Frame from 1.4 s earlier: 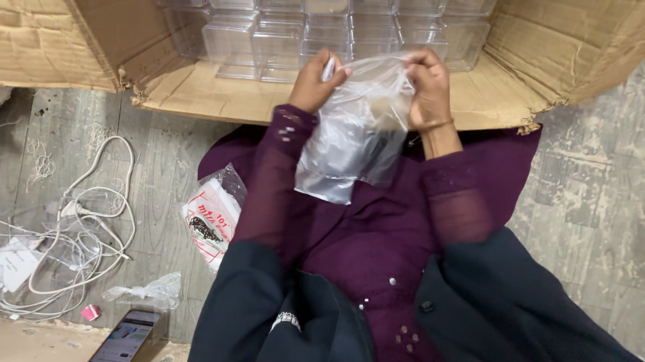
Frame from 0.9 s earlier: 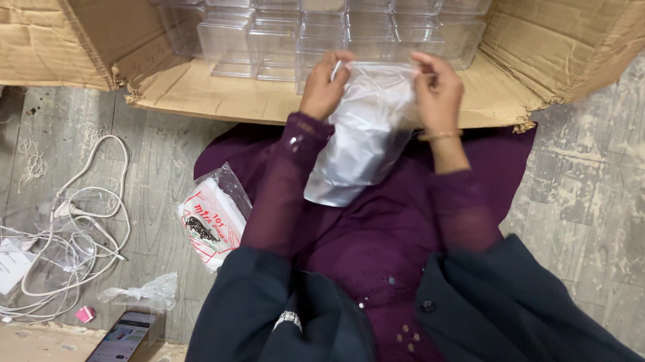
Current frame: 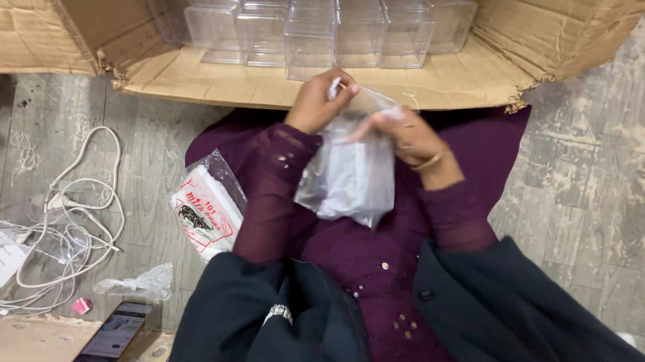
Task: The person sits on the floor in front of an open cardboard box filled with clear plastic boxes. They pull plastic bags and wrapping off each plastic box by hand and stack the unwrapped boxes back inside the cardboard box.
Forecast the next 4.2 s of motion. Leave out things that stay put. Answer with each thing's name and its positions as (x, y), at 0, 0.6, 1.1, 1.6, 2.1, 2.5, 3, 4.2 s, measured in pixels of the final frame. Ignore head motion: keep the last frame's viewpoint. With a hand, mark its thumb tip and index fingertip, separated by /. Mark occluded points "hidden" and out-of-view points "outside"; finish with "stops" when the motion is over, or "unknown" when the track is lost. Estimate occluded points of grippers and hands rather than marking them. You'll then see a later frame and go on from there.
bunch of translucent plastic bags: (322, 169) (311, 167) (322, 159) (327, 153) (316, 151) (295, 131) (323, 165) (355, 144)
clear plastic box: (363, 173) (543, 134) hidden hidden hidden hidden hidden hidden
clear plastic box: (309, 53) (309, 53) (309, 53) (309, 53) (309, 53) (310, 52) (348, 113) hidden
thin clear plastic bag: (363, 166) (543, 132) hidden hidden hidden hidden hidden hidden
thin clear plastic bag: hidden hidden hidden hidden (327, 129) (320, 88) (360, 142) hidden
left hand: (348, 86)/(345, 85) (290, 93)/(298, 82) (313, 85)/(327, 87) (313, 85)/(310, 89) (286, 68)/(289, 80) (277, 43)/(271, 37) (312, 91)/(320, 86) (365, 79)/(373, 78)
right hand: (389, 116)/(371, 127) (576, 141)/(566, 147) (372, 100)/(371, 74) (343, 93)/(339, 91) (365, 71)/(359, 88) (341, 37)/(327, 17) (378, 91)/(376, 84) (618, 85)/(625, 80)

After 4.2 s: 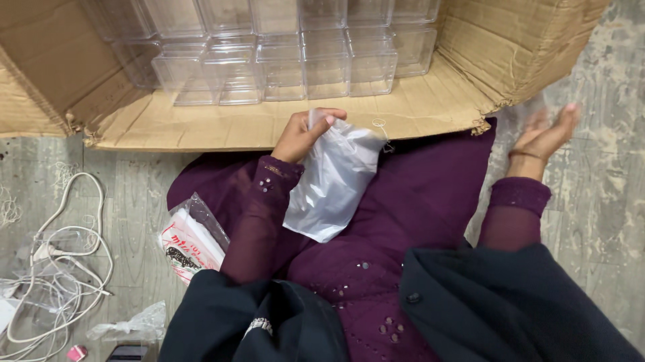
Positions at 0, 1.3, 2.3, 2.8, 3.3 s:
bunch of translucent plastic bags: (331, 181) (341, 148) (326, 201) (330, 181) (332, 170)
clear plastic box: (373, 70) (373, 70) (372, 159) (514, 121) hidden
thin clear plastic bag: hidden (382, 113) (374, 177) (512, 114) hidden
left hand: (333, 120)/(342, 117) (354, 65)/(346, 61) (345, 121)/(343, 119) (347, 105)/(348, 90) (334, 104)/(342, 97)
right hand: (574, 104)/(582, 97) (411, 54)/(407, 48) (400, 128)/(390, 128) (551, 138)/(535, 118) (561, 79)/(554, 64)

